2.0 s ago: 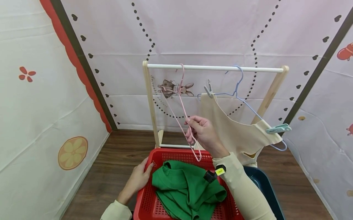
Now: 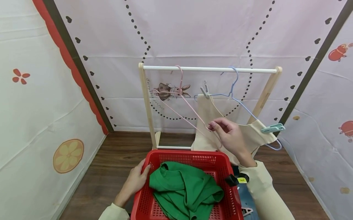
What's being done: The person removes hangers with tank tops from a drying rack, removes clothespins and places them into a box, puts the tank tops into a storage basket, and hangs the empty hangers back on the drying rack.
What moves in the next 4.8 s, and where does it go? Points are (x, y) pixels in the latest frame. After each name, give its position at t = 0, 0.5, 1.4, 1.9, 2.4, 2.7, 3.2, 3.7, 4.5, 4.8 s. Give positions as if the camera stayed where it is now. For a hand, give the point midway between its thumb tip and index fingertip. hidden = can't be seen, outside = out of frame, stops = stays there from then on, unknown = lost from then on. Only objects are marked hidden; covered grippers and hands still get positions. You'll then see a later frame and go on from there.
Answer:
blue wire hanger: (231, 97) (231, 97) (231, 97) (231, 97) (231, 97) (231, 97) (230, 96) (230, 96) (233, 90) (233, 92)
gray clothespin: (205, 91) (205, 91) (205, 91) (205, 91) (205, 91) (205, 91) (205, 90) (203, 91) (202, 83) (197, 85)
mint green clothespin: (273, 128) (273, 128) (273, 128) (273, 128) (273, 128) (273, 128) (271, 129) (271, 128) (282, 129) (288, 133)
right hand: (203, 125) (221, 121) (262, 116) (256, 120) (256, 120) (251, 123) (249, 127) (250, 126) (256, 126) (260, 130)

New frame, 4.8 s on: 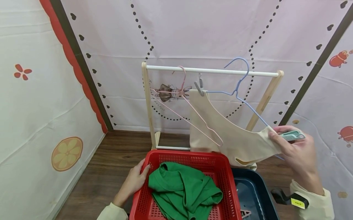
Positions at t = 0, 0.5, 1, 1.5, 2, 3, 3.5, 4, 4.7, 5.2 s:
blue wire hanger: (236, 94) (246, 94) (253, 91) (245, 92) (235, 90) (264, 94) (249, 110) (238, 122) (227, 131) (223, 135)
cream tank top: (230, 138) (235, 142) (237, 143) (231, 144) (220, 149) (214, 164) (209, 176) (204, 186) (202, 187) (196, 188)
gray clothespin: (200, 87) (202, 85) (201, 80) (188, 80) (167, 79) (145, 67) (153, 92) (159, 111) (166, 122) (165, 129)
mint green clothespin: (291, 136) (311, 143) (322, 146) (318, 147) (315, 146) (336, 165) (316, 169) (302, 172) (286, 172) (276, 172)
right hand: (261, 132) (275, 137) (283, 139) (279, 141) (274, 141) (297, 161) unknown

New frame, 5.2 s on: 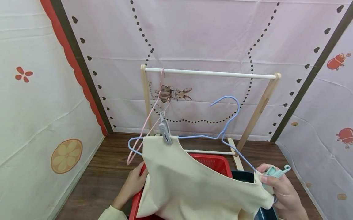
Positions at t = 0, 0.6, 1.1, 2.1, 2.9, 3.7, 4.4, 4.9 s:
blue wire hanger: (222, 137) (206, 142) (197, 143) (191, 143) stops
cream tank top: (196, 189) (193, 190) (190, 191) (188, 187) stops
gray clothespin: (165, 131) (159, 140) (158, 143) stops
mint green clothespin: (275, 173) (258, 170) (245, 165) (231, 160) stops
left hand: (143, 162) (144, 164) (143, 164) (142, 162) (143, 161) (139, 160) (144, 146) (149, 140)
right hand: (250, 173) (238, 171) (226, 167) (213, 162) stops

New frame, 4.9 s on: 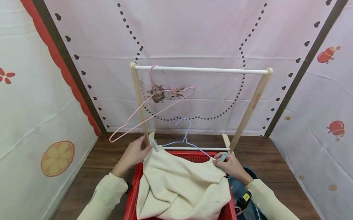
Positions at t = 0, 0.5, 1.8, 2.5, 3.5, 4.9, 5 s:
gray clothespin: (154, 144) (154, 144) (154, 143) (154, 142) (169, 146) (201, 157) (203, 159)
left hand: (142, 140) (148, 141) (149, 143) (149, 142) (164, 147) (195, 158) (198, 160)

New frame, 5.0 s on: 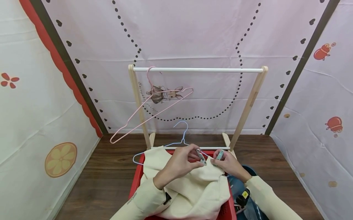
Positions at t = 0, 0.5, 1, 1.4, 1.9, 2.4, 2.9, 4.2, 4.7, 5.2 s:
cream tank top: (186, 190) (188, 192) (190, 196) (174, 179) (176, 179) (180, 179) (181, 179) (188, 193) (185, 188) (184, 186)
gray clothespin: (201, 157) (210, 162) (217, 169) (226, 176) (230, 178) (231, 180) (232, 179) (238, 194) stops
left hand: (196, 158) (204, 164) (211, 170) (219, 175) (223, 178) (224, 180) (225, 180) (205, 159) (185, 148) (171, 144)

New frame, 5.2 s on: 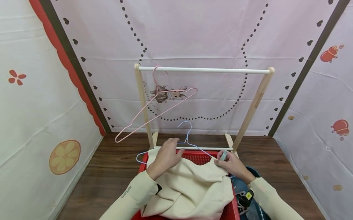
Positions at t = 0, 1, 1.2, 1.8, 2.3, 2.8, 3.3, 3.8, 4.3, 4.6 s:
blue wire hanger: (186, 142) (187, 142) (186, 143) (184, 146) (183, 145) (182, 147) stops
mint green clothespin: (223, 156) (223, 156) (224, 156) (224, 156) (224, 156) (224, 158) (222, 158) (224, 156) (229, 153) (231, 152)
left hand: (175, 144) (160, 149) (156, 150) (150, 156) (148, 158) (146, 161) stops
right hand: (208, 159) (208, 159) (208, 159) (208, 159) (208, 159) (209, 156) (208, 157) (210, 154) (214, 150) (217, 149)

